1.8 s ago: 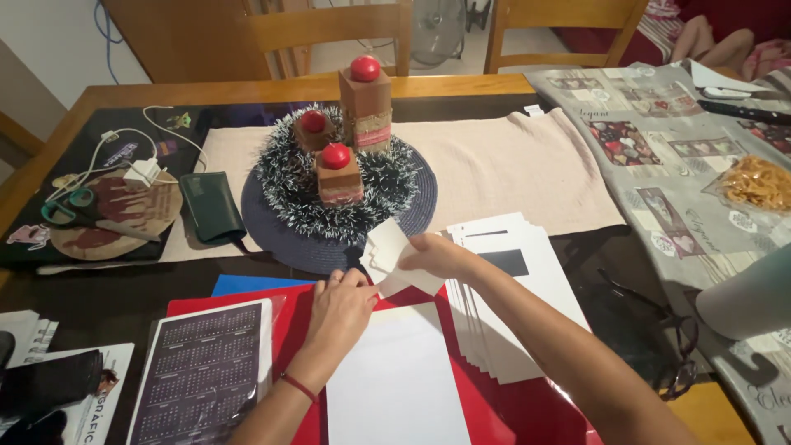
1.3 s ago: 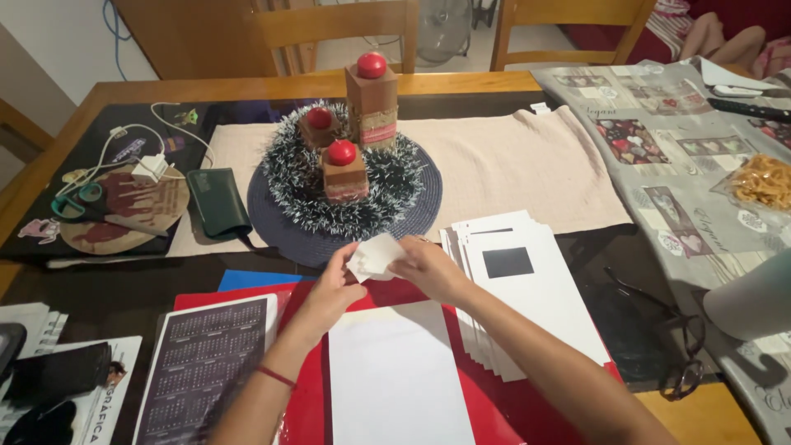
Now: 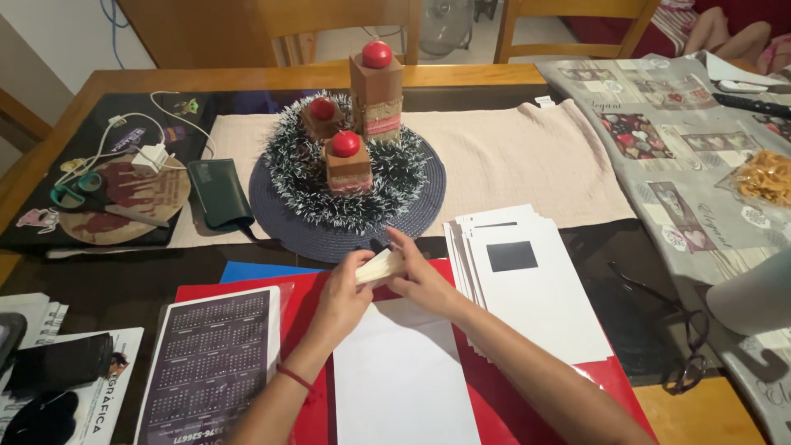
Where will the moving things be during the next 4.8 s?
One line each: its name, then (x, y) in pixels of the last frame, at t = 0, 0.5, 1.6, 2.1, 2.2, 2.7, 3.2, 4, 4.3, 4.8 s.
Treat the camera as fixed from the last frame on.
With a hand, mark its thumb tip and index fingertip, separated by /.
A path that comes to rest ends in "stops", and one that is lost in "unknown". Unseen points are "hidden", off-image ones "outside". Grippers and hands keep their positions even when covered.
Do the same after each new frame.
stack of small white cards: (378, 267) (381, 270) (379, 270) (377, 270) (376, 251) (376, 247) (365, 264) (358, 272) (307, 243) (300, 254)
left hand: (370, 287)/(372, 254) (373, 288)/(373, 251) (369, 280)/(369, 275) (368, 277)/(370, 272) (369, 268)/(348, 226) (372, 280)/(356, 217) (355, 270)/(344, 240) (340, 269)/(347, 267) (290, 236)/(299, 234) (278, 230)/(278, 225)
right hand: (392, 285)/(385, 227) (411, 261)/(388, 253) (392, 273)/(384, 258) (398, 269)/(395, 272) (401, 262)/(400, 258) (377, 268)/(374, 262) (387, 274)/(383, 260) (384, 276)/(376, 254) (461, 309)/(449, 285) (709, 384)/(707, 362)

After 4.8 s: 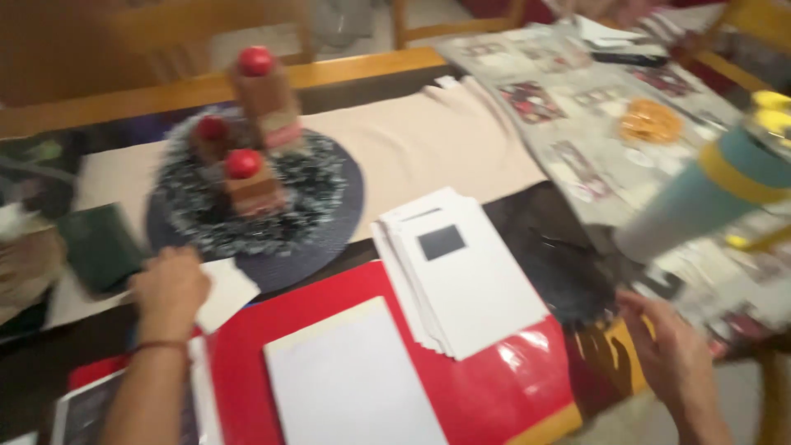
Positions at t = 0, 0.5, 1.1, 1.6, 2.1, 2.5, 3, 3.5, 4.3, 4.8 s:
purple-framed eyeglasses: (598, 334) (598, 334) (566, 258) (231, 360) (131, 327) (112, 290) (45, 239) (10, 244) (18, 301) hidden
dark green glasses case: (101, 247) (101, 247) (101, 247) (101, 247) (101, 247) (104, 237) (114, 227) (118, 255) (120, 299) outside
left hand: (190, 273)/(189, 267) (234, 315)/(189, 264) (229, 294)/(202, 258) (249, 329)/(241, 288) (93, 308)/(58, 281) (94, 276)/(101, 278) (86, 233)/(85, 238) (61, 251)/(70, 241) (55, 288)/(68, 276) outside
right hand: (629, 318)/(624, 299) (592, 287)/(627, 273) (600, 249)/(603, 218) (268, 309)/(257, 325) (184, 313)/(195, 310) (178, 287)/(184, 285) (108, 251)/(76, 243) (118, 211)/(85, 204) (85, 264)/(55, 265) (208, 341)/(166, 287)

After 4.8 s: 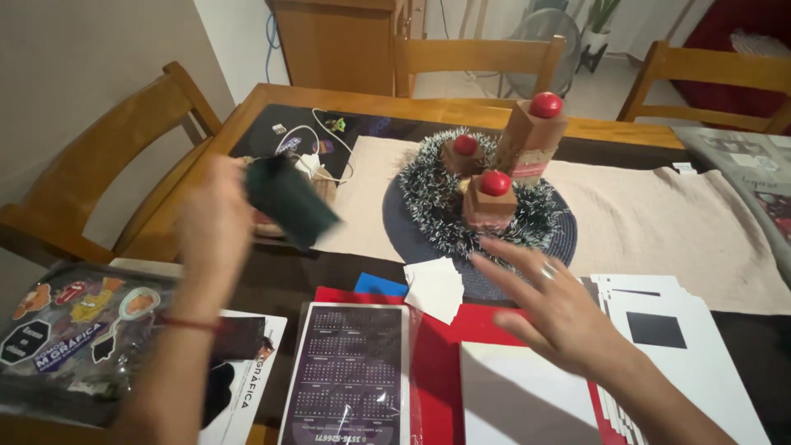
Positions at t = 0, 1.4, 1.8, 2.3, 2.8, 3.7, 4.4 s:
stack of white sheets with black rectangles: (674, 366) (674, 366) (663, 370) (660, 369) (714, 358) (748, 348) (769, 352)
right hand: (497, 317)/(474, 261) (707, 380)/(738, 363) (666, 332)/(702, 327) (664, 298)/(665, 316) (723, 326)/(738, 299) (784, 365)/outside outside

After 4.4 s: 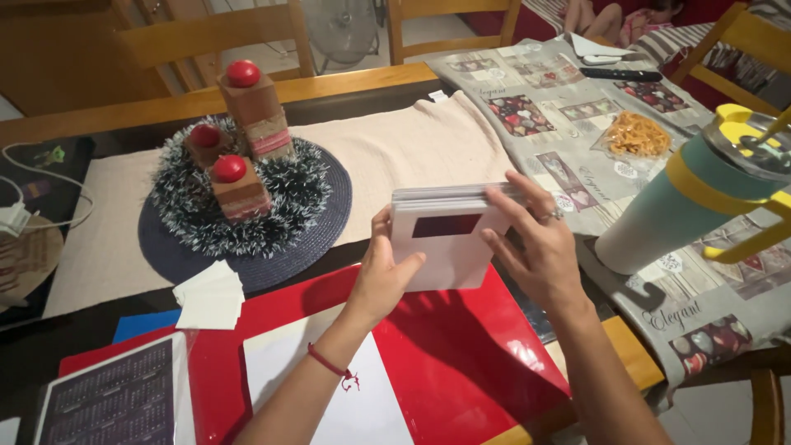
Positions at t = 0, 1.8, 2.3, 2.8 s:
stack of white sheets with black rectangles: (445, 241) (290, 424) (251, 427) (294, 407)
right hand: (482, 233)/(485, 192) (358, 409)/(369, 426) (377, 364)/(372, 346) (383, 368)/(393, 317)

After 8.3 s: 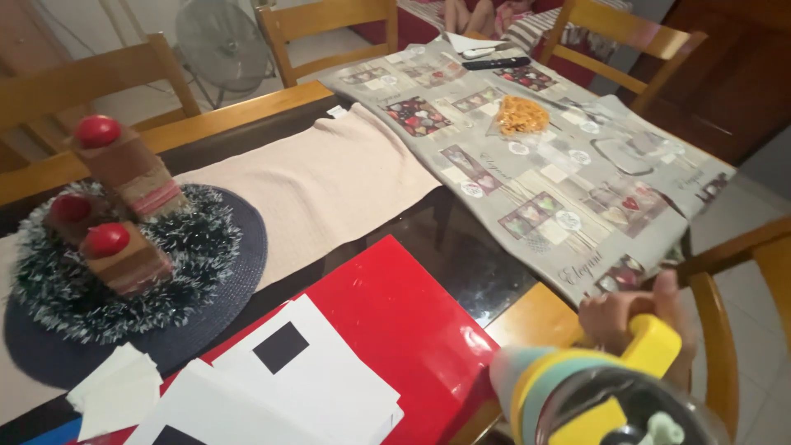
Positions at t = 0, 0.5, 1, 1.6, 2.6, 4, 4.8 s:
stack of white sheets with black rectangles: hidden hidden (229, 444) outside outside outside (256, 428)
teal tumbler with yellow handle: (578, 402) outside outside outside outside outside outside
right hand: (658, 308)/(613, 369) (621, 404)/outside outside outside outside outside outside

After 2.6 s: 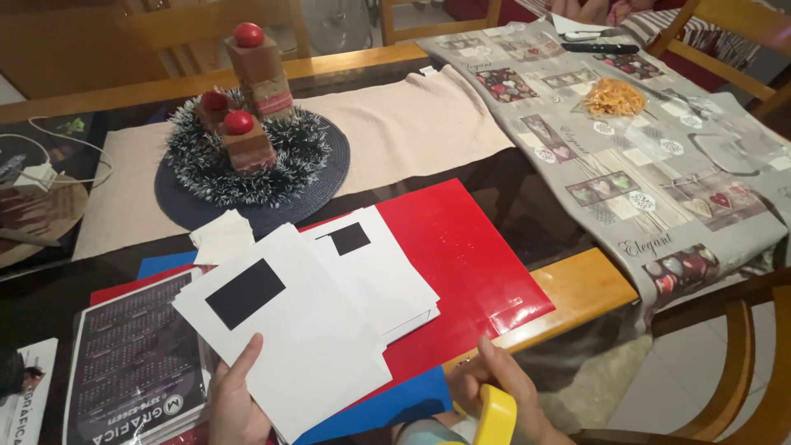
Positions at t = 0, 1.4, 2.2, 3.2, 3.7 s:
stack of white sheets with black rectangles: (297, 319) (318, 300) (316, 298) (311, 296) (309, 293)
teal tumbler with yellow handle: (451, 433) (475, 415) (499, 414) (732, 165) hidden
left hand: (257, 337)/(257, 325) (283, 305)/(282, 291) (284, 315)/(282, 313) (283, 315)/(275, 315) (271, 314)/(266, 298)
right hand: (479, 337)/(483, 409) (474, 331)/(472, 395) (511, 333)/(513, 409) outside unknown

